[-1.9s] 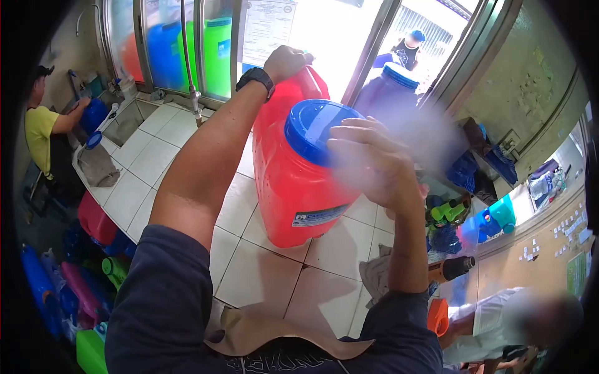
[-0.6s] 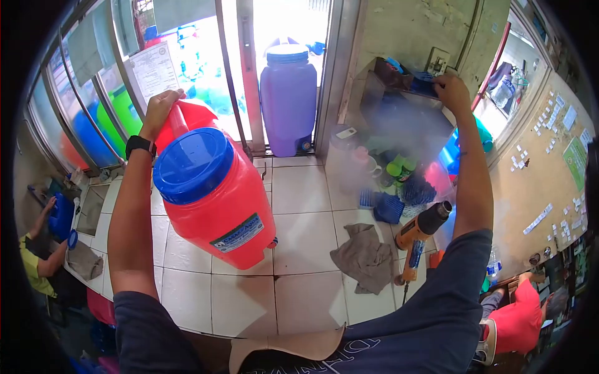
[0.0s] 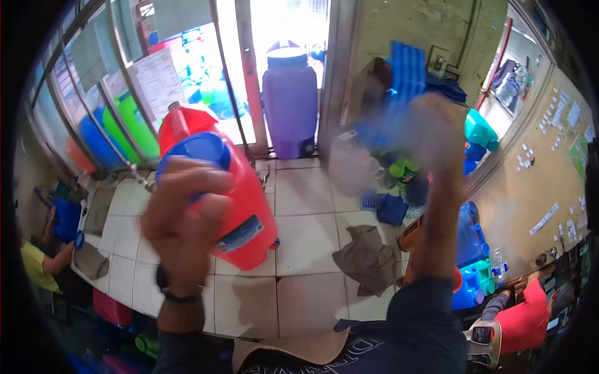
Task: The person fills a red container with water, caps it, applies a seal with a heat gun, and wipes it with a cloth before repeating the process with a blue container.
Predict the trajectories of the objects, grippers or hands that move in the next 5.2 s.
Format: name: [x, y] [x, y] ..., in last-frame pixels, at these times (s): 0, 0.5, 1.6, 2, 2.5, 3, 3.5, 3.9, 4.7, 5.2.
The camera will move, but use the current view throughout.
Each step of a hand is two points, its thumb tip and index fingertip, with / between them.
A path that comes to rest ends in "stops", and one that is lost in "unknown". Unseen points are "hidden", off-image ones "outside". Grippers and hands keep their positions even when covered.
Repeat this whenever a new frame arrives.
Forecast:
blue plastic seal band: [407, 75] [219, 205] [195, 192] [203, 183] [198, 184] stops
yellow and black heat gun: [410, 238] [410, 238] [410, 238] [421, 232] [375, 166] [317, 122] [328, 146] [329, 152] [327, 182] [326, 200]
left hand: [215, 201]/[203, 162] [185, 223]/[166, 181] [178, 207]/[156, 204] [194, 203]/[175, 216] [160, 195]/[157, 199] [159, 194]/[156, 188] [182, 207]/[174, 217] [139, 208]/[150, 191] [118, 217]/[141, 161] [119, 225]/[138, 163]
right hand: [414, 100]/[408, 104] [233, 187]/[241, 186] [452, 206]/[449, 205] [424, 241]/[410, 249] [366, 201]/[384, 184] [316, 158]/[339, 142] [325, 180]/[349, 163] [321, 186]/[345, 168] [315, 213]/[341, 200] [311, 233]/[343, 219]

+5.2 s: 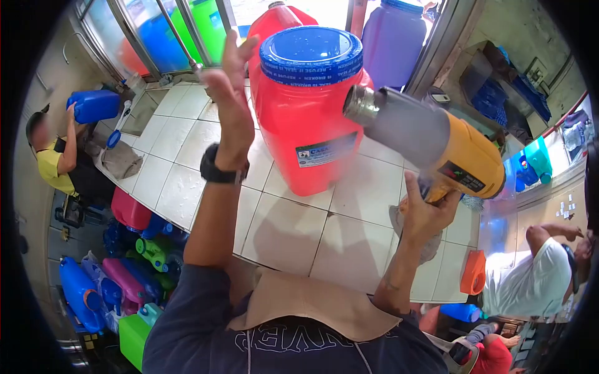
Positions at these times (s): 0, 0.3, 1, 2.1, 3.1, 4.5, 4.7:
red container with blue cap: [307, 110] [307, 110] [307, 110] [278, 98] [291, 96] [263, 89] [263, 89]
blue plastic seal band: [311, 73] [311, 73] [311, 73] [279, 69] [281, 53] [292, 64] [292, 64]
yellow and black heat gun: [435, 145] [430, 159] [476, 225] [460, 224] stops
blue water container: [95, 106] [95, 106] [95, 106] [95, 106] [95, 106] [48, 122] [69, 115]
round blue screw cap: [113, 139] [113, 139] hidden hidden hidden [76, 87] [142, 61]
left hand: [197, 86]/[236, 34] [205, 106]/[234, 47] [272, 67]/[252, 25] [236, 30]/[261, 13] [252, 54]/[258, 36] [87, 112]/[91, 101] [90, 112]/[94, 101]
right hand: [409, 174]/[441, 171] [407, 187]/[434, 184] [472, 238]/[460, 239] [234, 62]/[277, 25] [246, 75]/[280, 24] [100, 81]/[95, 74] [177, 39]/[178, 37]

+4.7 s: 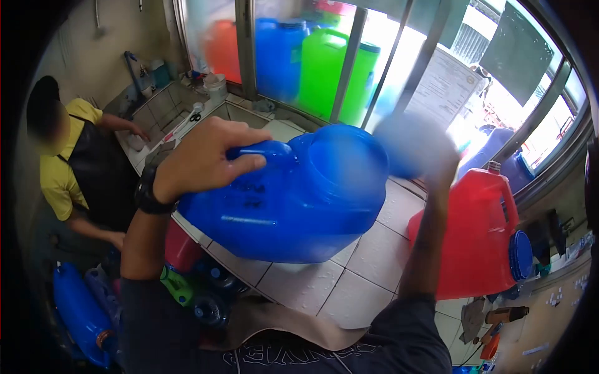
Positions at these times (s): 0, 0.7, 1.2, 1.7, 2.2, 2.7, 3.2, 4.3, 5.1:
blue water container: [285, 198] [300, 189] [299, 192] [296, 197] [291, 200] [307, 223] [294, 226] [302, 198] [200, 87]
round blue screw cap: [402, 150] [356, 243] [356, 243] [356, 243] [356, 243] [387, 249] [341, 251] [196, 128] [226, 52]
left hand: [258, 164]/[266, 140] [280, 159]/[285, 133] [282, 157]/[281, 133] [278, 153]/[278, 129] [279, 162]/[270, 139] [292, 185]/[304, 153] [300, 189]/[372, 171] [208, 165]/[216, 119] [197, 40]/[211, 26]
right hand: [427, 141]/[422, 133] [355, 160]/[356, 156] [351, 172]/[361, 159] [342, 173]/[351, 156] [337, 167]/[342, 158] [397, 229]/[401, 224] [360, 264]/[389, 212] [428, 228]/[423, 217] [226, 148]/[222, 145]

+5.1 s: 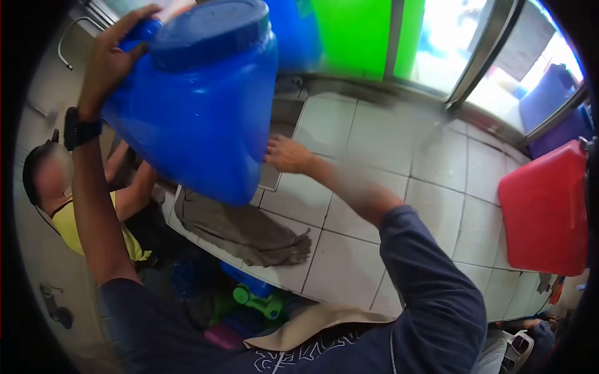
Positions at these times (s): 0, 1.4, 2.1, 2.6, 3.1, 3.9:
blue water container: [197, 108] [430, 220] [509, 351] [487, 352] [499, 345] [500, 341]
round blue screw cap: [211, 33] [513, 166] hidden hidden hidden hidden
left hand: [149, 42]/[160, 8] [438, 194]/[506, 144] [526, 314]/[558, 305] [515, 322]/[557, 294] [527, 318]/[553, 291] [529, 306]/[557, 285]
right hand: [270, 160]/[263, 158] [462, 231]/[464, 224] [520, 358]/[563, 299] outside [533, 356]/[564, 301] [516, 365]/[556, 302]

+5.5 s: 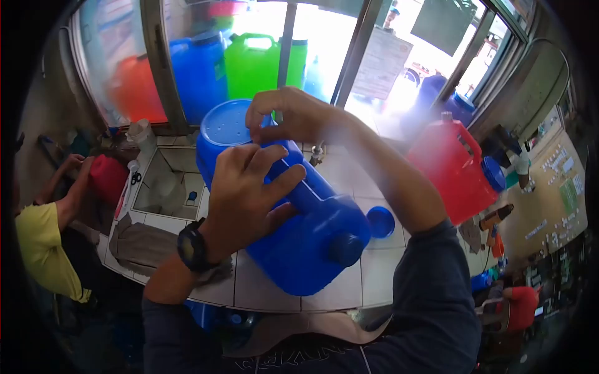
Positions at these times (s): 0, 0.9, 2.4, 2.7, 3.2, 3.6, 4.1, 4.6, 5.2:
red container with blue cap: [451, 170] [451, 170] [451, 170] [451, 170] [451, 170] [451, 170] [451, 170] [451, 170] [457, 183]
blue water container: [290, 215] [170, 146] [317, 217] [321, 223] [340, 215] stops
translucent inner lid: [230, 123] [391, 219] hidden hidden [377, 224] stops
grey-brown wiping cloth: [470, 236] [470, 236] [470, 236] [470, 236] [470, 236] [476, 229] [485, 229] [518, 201] [471, 213]
left hand: [289, 201]/[300, 172] [178, 125]/[177, 107] [357, 224]/[346, 178] [363, 224]/[348, 179] [438, 341]/[422, 322] [459, 266]/[455, 267] [484, 224]/[483, 217] [520, 179]/[517, 170] [453, 121]/[442, 122]
right hand: [256, 133]/[253, 133] [404, 213]/[398, 214] [319, 149]/[313, 145] [338, 161]/[334, 155] [444, 244]/[438, 238] [473, 223]/[470, 222] [495, 219]/[493, 220] [520, 178]/[520, 172] [475, 201]/[470, 183]

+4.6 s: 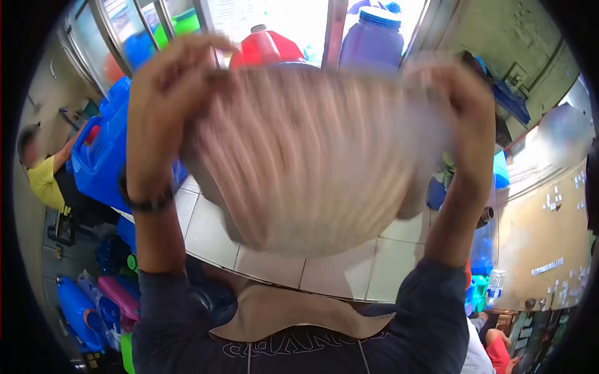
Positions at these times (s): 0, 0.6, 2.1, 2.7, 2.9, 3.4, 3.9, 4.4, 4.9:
red container with blue cap: [267, 51] [285, 124] [163, 168] [164, 169] [164, 169] [267, 167] [304, 187] [325, 201] [307, 173]
blue plastic seal band: [287, 110] [287, 110] [287, 110] [287, 110] [287, 110] [338, 224] [326, 250] [342, 279] [307, 215]
grey-brown wiping cloth: [309, 159] [325, 185] [169, 197] [197, 206] [179, 204] [264, 258] [388, 186] hidden hidden
metal-framed sliding window: [271, 17] [271, 17] [271, 17] [271, 17] [271, 17] [271, 17] [279, 18] [275, 20] [194, 14]
left hand: [224, 74]/[232, 54] [237, 33]/[253, 40] [195, 224]/[197, 205] [183, 225]/[185, 209] [182, 221]/[183, 207] [206, 165]/[207, 156] [318, 10]/[331, 3] [326, 12]/[334, 8] [245, 12]/[246, 7]
right hand: [408, 103]/[406, 85] [326, 164]/[333, 131] [168, 199]/[169, 173] [193, 187]/[197, 174] [175, 188]/[180, 168] [252, 242]/[264, 223] [348, 250]/[348, 235] [286, 280]/[290, 271] [264, 275]/[267, 267]

